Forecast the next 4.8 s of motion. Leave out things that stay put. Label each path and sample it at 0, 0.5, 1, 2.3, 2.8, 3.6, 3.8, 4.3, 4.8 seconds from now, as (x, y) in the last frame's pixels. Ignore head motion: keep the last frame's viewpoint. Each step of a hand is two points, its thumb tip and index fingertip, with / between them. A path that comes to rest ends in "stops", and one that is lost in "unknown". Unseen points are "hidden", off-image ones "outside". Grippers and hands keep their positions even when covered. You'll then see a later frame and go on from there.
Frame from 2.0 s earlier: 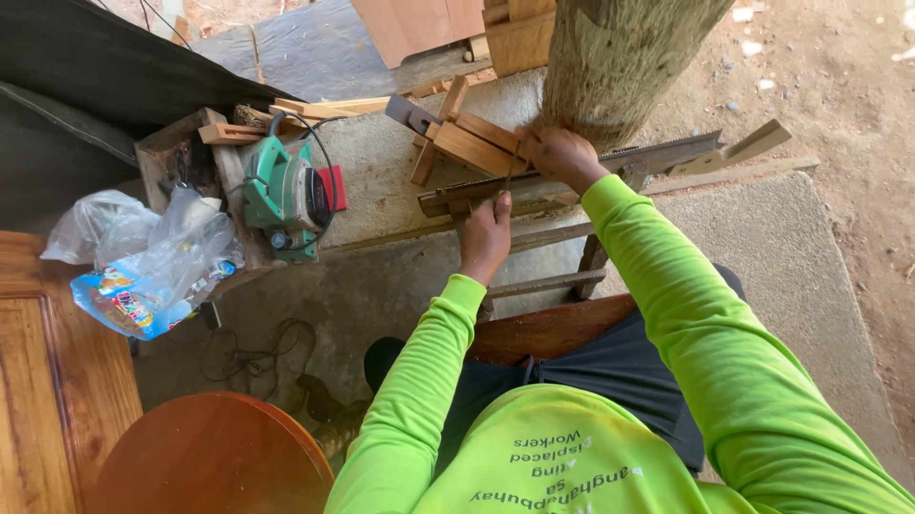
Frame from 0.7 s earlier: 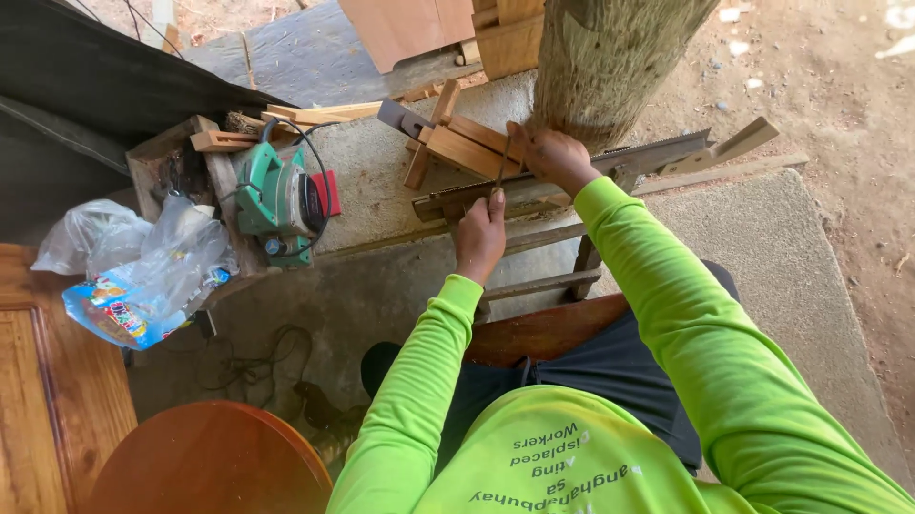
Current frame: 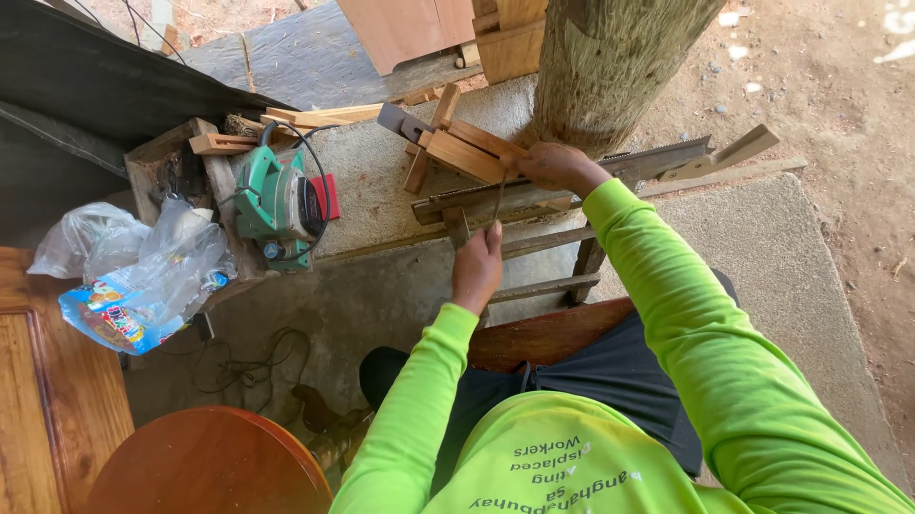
thin metal file: (499, 198) (507, 172) (501, 211) (505, 202) (506, 182) (504, 207) (503, 201) (509, 173) (508, 192)
left hand: (498, 222)/(494, 246) (504, 199)/(497, 222) (496, 241)/(491, 262) (502, 231)/(495, 254) (505, 205)/(500, 228) (499, 235)/(493, 260) (501, 227)/(497, 252) (505, 197)/(498, 222) (504, 220)/(499, 246)
right hand: (514, 173)/(521, 173) (515, 144)/(519, 145) (504, 181)/(539, 188) (510, 169)/(540, 186) (511, 143)/(526, 159) (506, 173)/(521, 180) (508, 169)/(527, 175) (516, 135)/(540, 157) (513, 157)/(537, 171)

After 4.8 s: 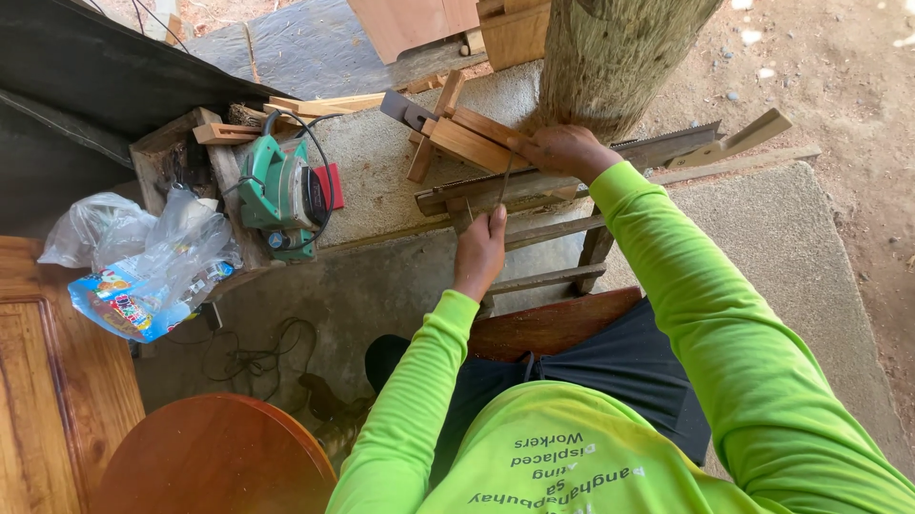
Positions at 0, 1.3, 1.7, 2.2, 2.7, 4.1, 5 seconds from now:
thin metal file: (506, 180) (506, 187) (507, 162) (509, 161) (505, 179) (509, 161) (503, 194)
left hand: (502, 208)/(497, 234) (502, 215)/(496, 240) (503, 182)/(498, 206) (505, 187)/(498, 210) (503, 202)/(500, 222) (507, 180)/(500, 203) (500, 221)/(494, 249)
right hand: (511, 144)/(537, 159) (511, 150)/(528, 165) (514, 123)/(529, 144) (516, 124)/(542, 150) (510, 141)/(529, 159) (522, 118)/(531, 149) (503, 158)/(519, 164)

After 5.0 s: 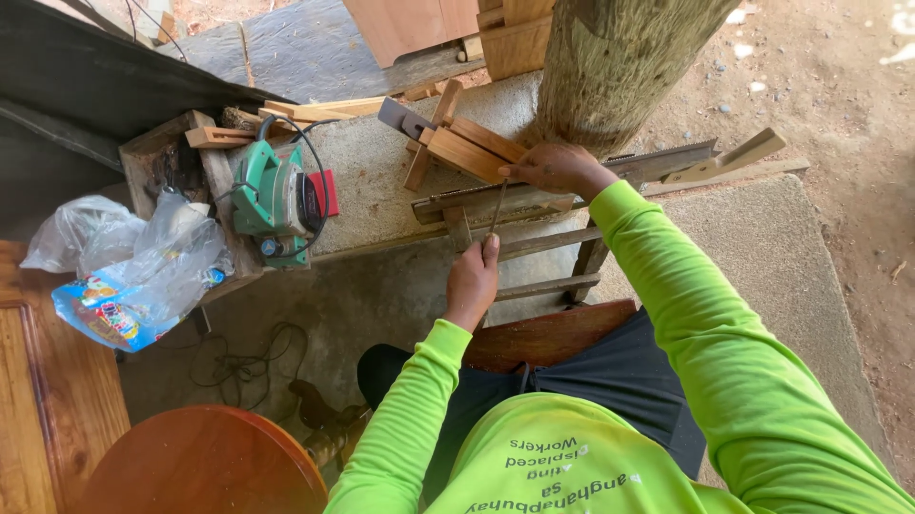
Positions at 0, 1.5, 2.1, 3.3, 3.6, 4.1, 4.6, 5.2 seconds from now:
thin metal file: (499, 208) (505, 179) (503, 204) (502, 205) (506, 184) (512, 174) stops
left hand: (496, 237)/(489, 263) (502, 201)/(497, 220) (498, 234)/(495, 256) (498, 237)/(492, 258) (505, 211)/(501, 231) (510, 200)/(502, 224) (506, 204)/(497, 228) (503, 199)/(496, 220)
right hand: (500, 173)/(515, 178) (515, 139)/(527, 163) (506, 168)/(525, 179) (507, 170)/(528, 177) (517, 147)/(523, 163) (520, 131)/(537, 168) (515, 140)/(531, 155) (516, 138)/(535, 156)

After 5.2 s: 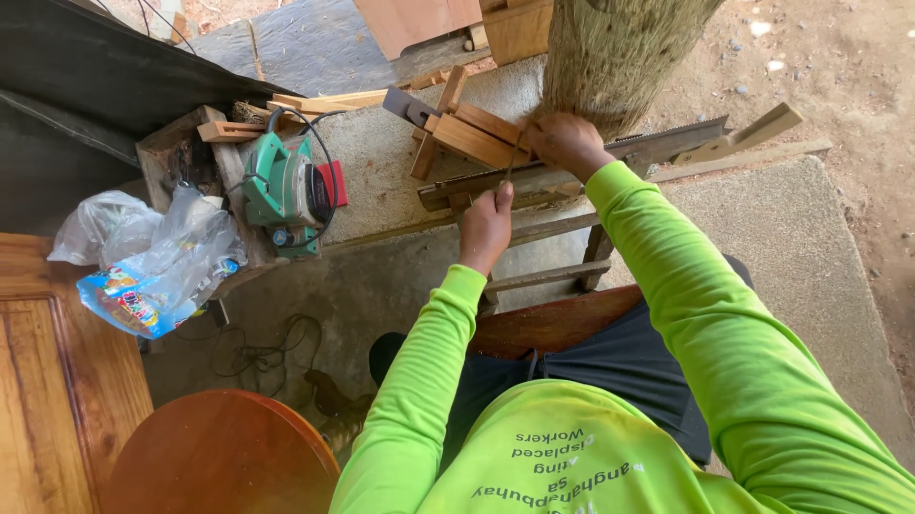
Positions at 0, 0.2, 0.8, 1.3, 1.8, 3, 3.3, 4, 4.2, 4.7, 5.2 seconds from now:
thin metal file: (512, 160) (515, 153) (513, 163) (506, 180) (515, 162) (521, 161) (512, 195) (517, 163) (516, 166) (511, 196) (518, 165)
left hand: (507, 184)/(501, 207) (511, 182)/(503, 208) (510, 188)/(503, 215) (505, 206)/(501, 226) (512, 187)/(505, 211) (517, 189)/(512, 212) (510, 223)/(503, 249) (514, 189)/(510, 213) (515, 192)/(511, 211) (509, 224)/(506, 251) (517, 190)/(511, 210)
right hand: (521, 124)/(540, 142) (523, 114)/(534, 144) (520, 124)/(537, 141) (515, 147)/(530, 155) (522, 123)/(532, 135) (526, 123)/(540, 141) (515, 162)/(528, 164) (521, 125)/(537, 150) (521, 129)/(539, 148) (514, 163)/(548, 172) (525, 128)/(543, 159)

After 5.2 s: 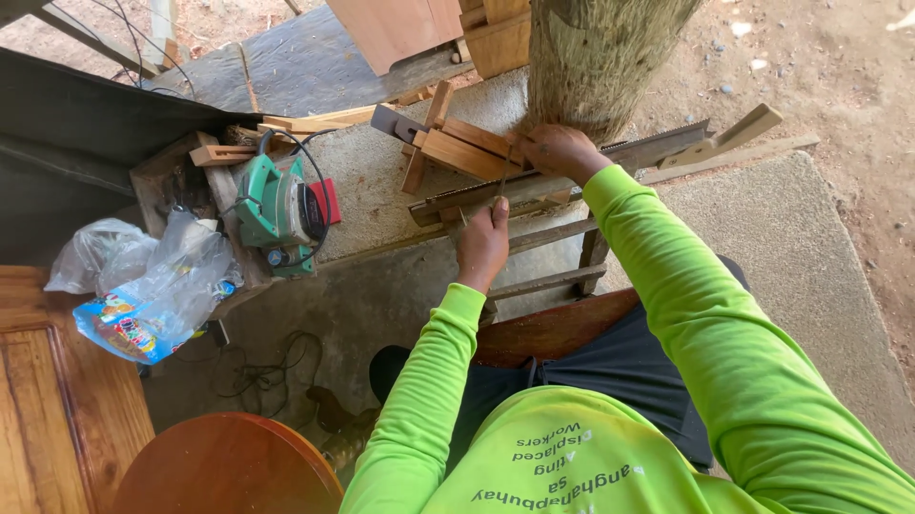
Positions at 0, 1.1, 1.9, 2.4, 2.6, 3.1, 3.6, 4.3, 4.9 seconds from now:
thin metal file: (505, 176) (507, 173) (507, 171) (505, 177) (501, 201) (502, 180) (505, 187) (502, 164) (503, 200)
left hand: (504, 200)/(500, 220) (503, 198)/(501, 219) (506, 196)/(501, 213) (504, 204)/(501, 223) (500, 232)/(499, 255) (503, 203)/(499, 221) (502, 214)/(501, 228) (500, 194)/(497, 215) (501, 234)/(498, 254)
right hand: (509, 139)/(529, 168) (510, 135)/(522, 153) (510, 135)/(524, 157) (509, 140)/(529, 158) (501, 169)/(516, 175) (506, 142)/(526, 154) (505, 149)/(529, 166) (505, 128)/(525, 142) (503, 166)/(519, 171)

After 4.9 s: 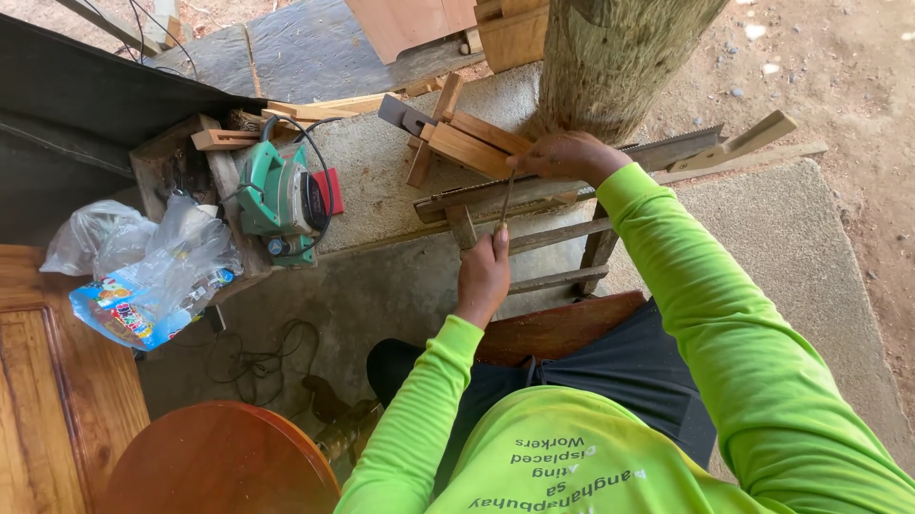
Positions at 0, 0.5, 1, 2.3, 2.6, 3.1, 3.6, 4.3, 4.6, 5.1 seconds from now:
thin metal file: (508, 198) (515, 158) (507, 203) (514, 182) (510, 204) (511, 185) (509, 194) (516, 165) stops
left hand: (504, 233)/(500, 252) (513, 184)/(505, 207) (503, 235)/(497, 256) (512, 225)/(508, 208) (507, 249)/(500, 227) (508, 228)/(502, 211) (503, 238)/(498, 220) (509, 208)/(505, 190) stops
right hand: (509, 164)/(524, 169) (522, 120)/(530, 131) (510, 168)/(529, 179) (519, 143)/(536, 158) (512, 168)/(530, 165) (513, 147)/(539, 161) (513, 160)/(518, 156) (522, 123)/(525, 134) (522, 125)/(528, 136) (524, 131)/(528, 136)

